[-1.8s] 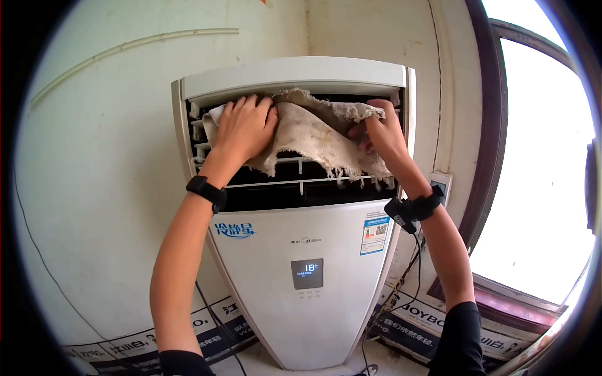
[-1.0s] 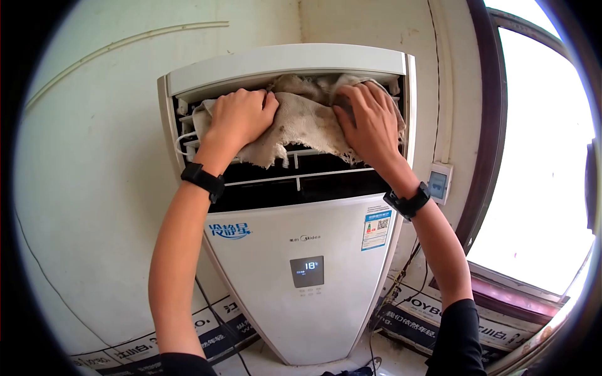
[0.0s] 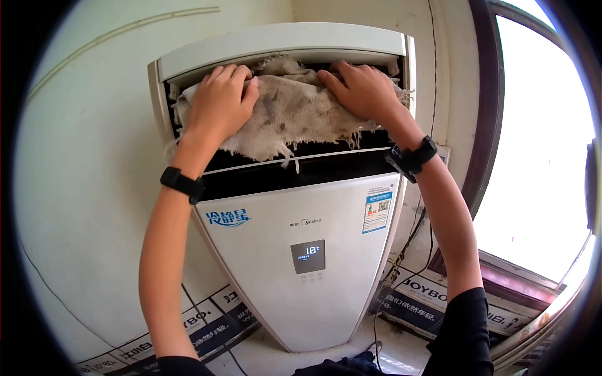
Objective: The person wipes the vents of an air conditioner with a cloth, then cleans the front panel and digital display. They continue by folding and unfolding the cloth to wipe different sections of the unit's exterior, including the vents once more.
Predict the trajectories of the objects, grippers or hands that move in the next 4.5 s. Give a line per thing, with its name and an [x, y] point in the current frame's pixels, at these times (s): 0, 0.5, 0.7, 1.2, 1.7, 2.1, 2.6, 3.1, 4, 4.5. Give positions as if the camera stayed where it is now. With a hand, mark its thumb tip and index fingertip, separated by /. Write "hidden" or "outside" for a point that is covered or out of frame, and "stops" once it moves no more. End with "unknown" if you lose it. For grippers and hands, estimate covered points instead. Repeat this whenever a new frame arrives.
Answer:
dirty frayed beige cloth: [290, 108] [293, 107] [290, 106] [288, 107] [291, 111] [293, 106] [267, 109] [318, 105] [252, 110] [306, 262]
left hand: [253, 81]/[245, 78] [252, 84]/[242, 90] [255, 77]/[242, 93] [257, 76]/[243, 90] [258, 79]/[245, 88] [251, 89]/[247, 82] [224, 92]/[221, 85] [276, 86]/[275, 74] [192, 102]/[195, 90] [241, 259]/[209, 248]
right hand: [323, 73]/[339, 75] [334, 78]/[345, 71] [322, 72]/[339, 81] [315, 70]/[337, 86] [322, 80]/[333, 76] [331, 81]/[332, 74] [304, 82]/[305, 83] [356, 80]/[350, 75] [309, 87]/[300, 79] [368, 239]/[369, 223]

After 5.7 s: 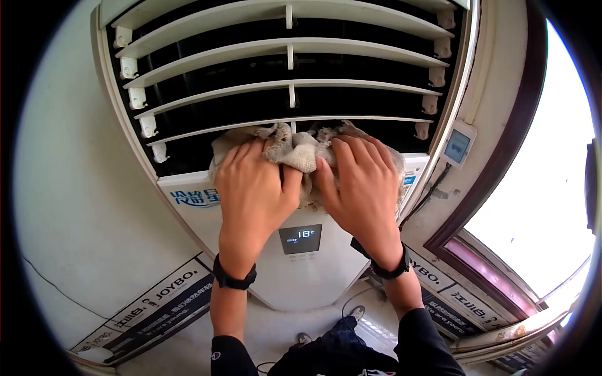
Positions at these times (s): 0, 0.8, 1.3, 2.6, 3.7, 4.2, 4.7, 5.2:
dirty frayed beige cloth: [306, 158] [288, 168] [227, 183] [285, 176] [375, 205] [234, 193] [237, 268] [291, 282]
left hand: [290, 159]/[276, 156] [276, 182]/[271, 157] [210, 183]/[189, 160] [292, 200]/[269, 163] [380, 235]/[377, 209] [245, 219]/[222, 192] [244, 276]/[232, 261] [299, 291]/[289, 276]
right hand: [320, 158]/[339, 150] [305, 177]/[315, 155] [243, 190]/[239, 166] [305, 190]/[310, 158] [382, 200]/[411, 181] [231, 203]/[230, 162] [239, 275]/[228, 260] [305, 287]/[302, 281]

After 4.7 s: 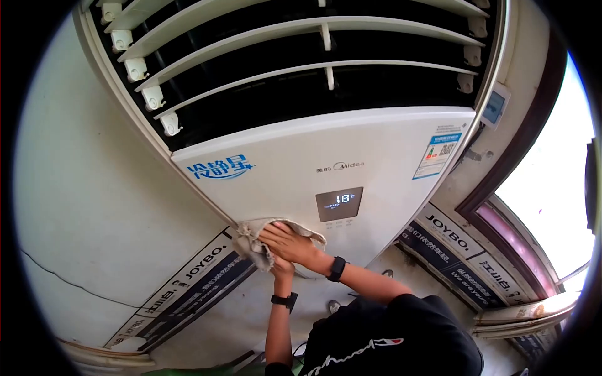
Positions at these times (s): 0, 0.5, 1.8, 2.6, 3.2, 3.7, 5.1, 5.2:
dirty frayed beige cloth: [268, 241] [324, 251] [345, 239] [343, 241] [352, 266] [346, 283] [371, 271] [378, 278]
left hand: [276, 249]/[263, 233] [333, 260]/[322, 244] [367, 251]/[349, 230] [358, 251]/[347, 236] [369, 281]/[357, 278] outside/[468, 358] [376, 286]/[369, 269] [374, 282]/[368, 268]
right hand: [270, 248]/[258, 233] [339, 255]/[336, 249] [352, 250]/[353, 230] [351, 253]/[351, 235] [357, 277]/[362, 265] [359, 277]/[361, 276] [377, 272]/[382, 266] [379, 270]/[386, 264]

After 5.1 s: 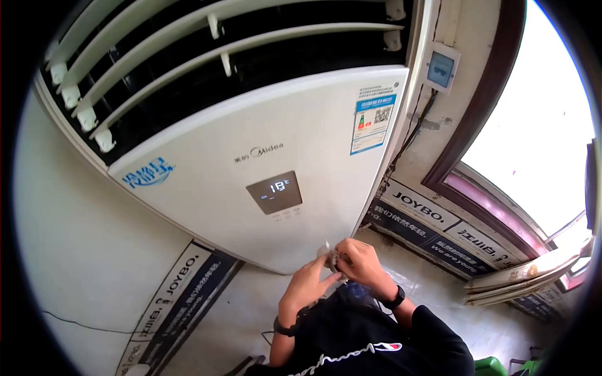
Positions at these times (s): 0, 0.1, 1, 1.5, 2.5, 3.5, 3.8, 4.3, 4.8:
dirty frayed beige cloth: [331, 258] [340, 265] [319, 265] [319, 279] [285, 235] [259, 130] [245, 150] [257, 134] [250, 134]
left hand: [339, 274]/[330, 257] [337, 270]/[329, 256] [305, 267]/[308, 260] [305, 263]/[305, 261] [186, 217]/[196, 199] [197, 73]/[185, 50] [162, 84]/[157, 77] [156, 64]/[157, 52] [198, 97]/[169, 62]
right hand: [338, 259]/[341, 252] [340, 257]/[345, 250] [327, 266]/[325, 257] [327, 265]/[326, 258] [349, 187]/[336, 179] [268, 36]/[278, 32] [309, 39]/[304, 29] [296, 17]/[283, 11] [261, 41]/[281, 26]

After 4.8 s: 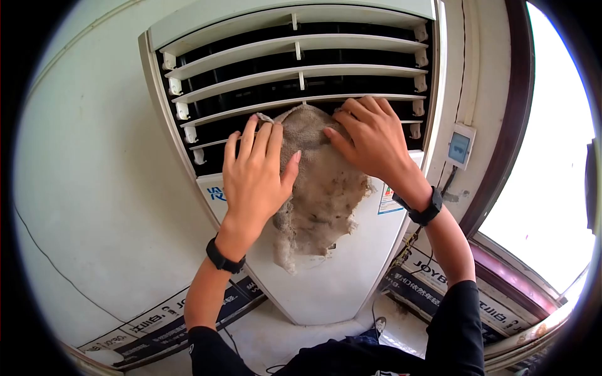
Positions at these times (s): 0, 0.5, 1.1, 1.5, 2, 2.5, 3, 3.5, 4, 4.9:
dirty frayed beige cloth: [318, 183] [319, 184] [321, 184] [318, 187] [317, 186] [318, 182] [320, 209] [311, 234] [309, 241] [295, 196]
left hand: [290, 153]/[277, 126] [289, 144]/[293, 122] [294, 143]/[296, 124] [290, 127]/[280, 133] [286, 132]/[281, 125] [278, 125]/[276, 121] [275, 170]/[282, 160] [264, 217]/[249, 167] [261, 231]/[268, 211] [255, 136]/[268, 129]
right hand: [333, 129]/[344, 120] [332, 127]/[330, 118] [332, 128]/[338, 125] [332, 119]/[345, 127] [343, 129]/[347, 118] [360, 125]/[349, 114] [369, 140]/[356, 141] [362, 208]/[346, 196] [345, 210]/[337, 191] [350, 126]/[341, 129]

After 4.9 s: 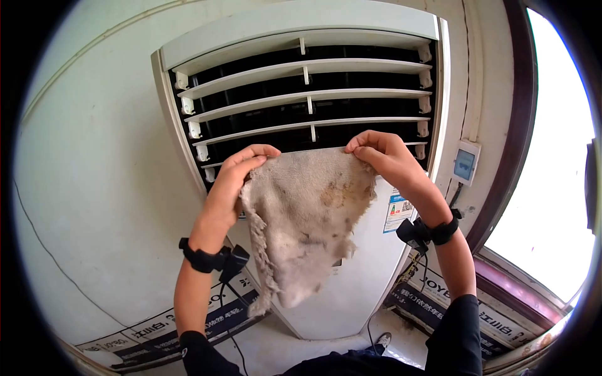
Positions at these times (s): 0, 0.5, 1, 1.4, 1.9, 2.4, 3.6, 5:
dirty frayed beige cloth: [303, 216] [320, 208] [323, 196] [330, 202] [327, 197] [322, 192] [309, 201] [316, 169]
left hand: [265, 159]/[278, 152] [249, 189]/[279, 168] [261, 171]/[278, 158] [273, 158]/[276, 147] [272, 149]/[277, 142] [264, 145]/[262, 146] [316, 145]/[287, 162] [310, 208]/[299, 178]
right hand: [356, 149]/[347, 152] [382, 170]/[356, 155] [387, 150]/[357, 139] [366, 152]/[359, 136] [351, 150]/[345, 138] [356, 144]/[356, 139] [330, 177]/[336, 146] [316, 216]/[323, 179]

